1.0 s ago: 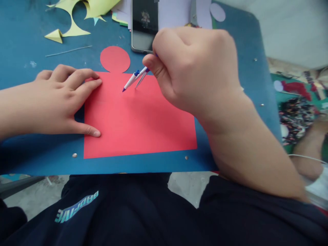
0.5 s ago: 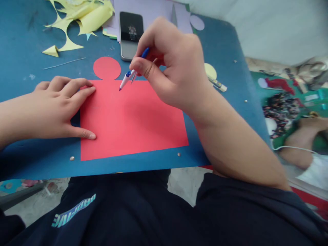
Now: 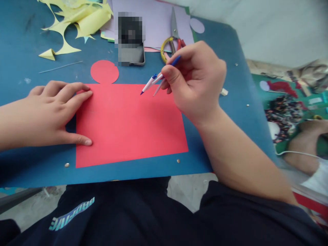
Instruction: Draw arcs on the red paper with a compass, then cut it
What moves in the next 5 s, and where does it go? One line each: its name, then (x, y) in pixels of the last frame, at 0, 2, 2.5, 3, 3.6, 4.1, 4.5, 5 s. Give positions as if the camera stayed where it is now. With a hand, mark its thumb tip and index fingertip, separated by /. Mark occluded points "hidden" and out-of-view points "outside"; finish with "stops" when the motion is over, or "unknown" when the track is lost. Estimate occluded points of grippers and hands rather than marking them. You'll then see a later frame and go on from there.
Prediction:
blue and white drawing compass: (158, 77) (152, 82) (163, 74) stops
right hand: (162, 70)/(165, 71) (159, 72)/(153, 73) (173, 58)/(173, 72) (172, 55)/(172, 70) (171, 55)/(168, 70) (170, 55)/(169, 69) (169, 55)/(169, 70) (172, 53)/(168, 70)

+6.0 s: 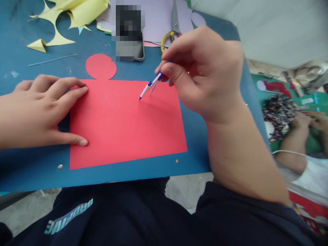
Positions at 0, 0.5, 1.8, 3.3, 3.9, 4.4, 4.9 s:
blue and white drawing compass: (155, 81) (153, 76) (155, 73) (171, 86) (154, 84) (154, 94) (173, 76)
left hand: (84, 134)/(84, 88) (85, 132)/(85, 86) (87, 124)/(84, 88) (84, 127)/(83, 87) (84, 126)/(82, 86) (83, 126)/(82, 86) (81, 124)/(82, 86)
right hand: (165, 67)/(161, 73) (159, 58)/(158, 64) (163, 56)/(158, 71) (181, 80)/(211, 86) (152, 57)/(168, 80) (170, 85)/(176, 100) (171, 66)/(185, 68)

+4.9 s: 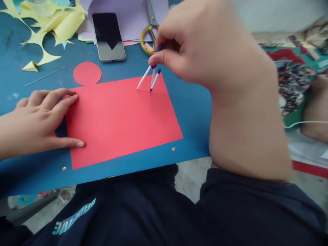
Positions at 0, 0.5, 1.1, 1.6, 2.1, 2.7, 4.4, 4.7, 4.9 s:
blue and white drawing compass: (153, 70) (140, 66) (134, 75) (131, 67) (147, 65) (141, 86) hidden (151, 75) (144, 70)
right hand: (149, 62)/(160, 61) (145, 55)/(135, 52) (144, 60)/(126, 64) (137, 46)/(127, 51) (160, 46)/(156, 54) (174, 74)/(155, 89) unknown

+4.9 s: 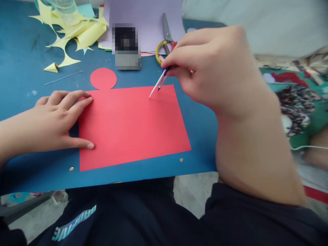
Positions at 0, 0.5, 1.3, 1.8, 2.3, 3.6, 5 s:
blue and white drawing compass: (160, 79) (150, 77) (151, 76) (165, 88) (159, 98) (158, 82) (147, 82)
right hand: (170, 65)/(162, 73) (159, 73)/(151, 70) (148, 67)/(157, 66) (162, 86)/(193, 84) (153, 87)/(180, 86) (160, 61)/(163, 66) (141, 66)/(154, 71)

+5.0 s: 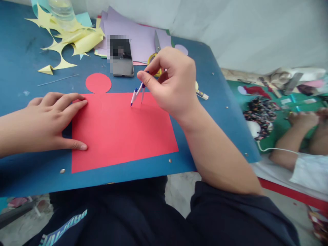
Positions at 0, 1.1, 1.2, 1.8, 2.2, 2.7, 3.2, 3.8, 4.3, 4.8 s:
blue and white drawing compass: (140, 89) (149, 100) (152, 99) (151, 92) (145, 87) (142, 85) (146, 82) (154, 102) (144, 96) (141, 93)
right hand: (134, 74)/(146, 79) (150, 97)/(161, 99) (151, 95)/(163, 98) (155, 89)/(150, 93) (142, 80)/(141, 85) (141, 77)/(139, 79) (147, 76)/(146, 78) (150, 97)/(158, 103) (136, 82)/(154, 87) (132, 78)/(151, 84)

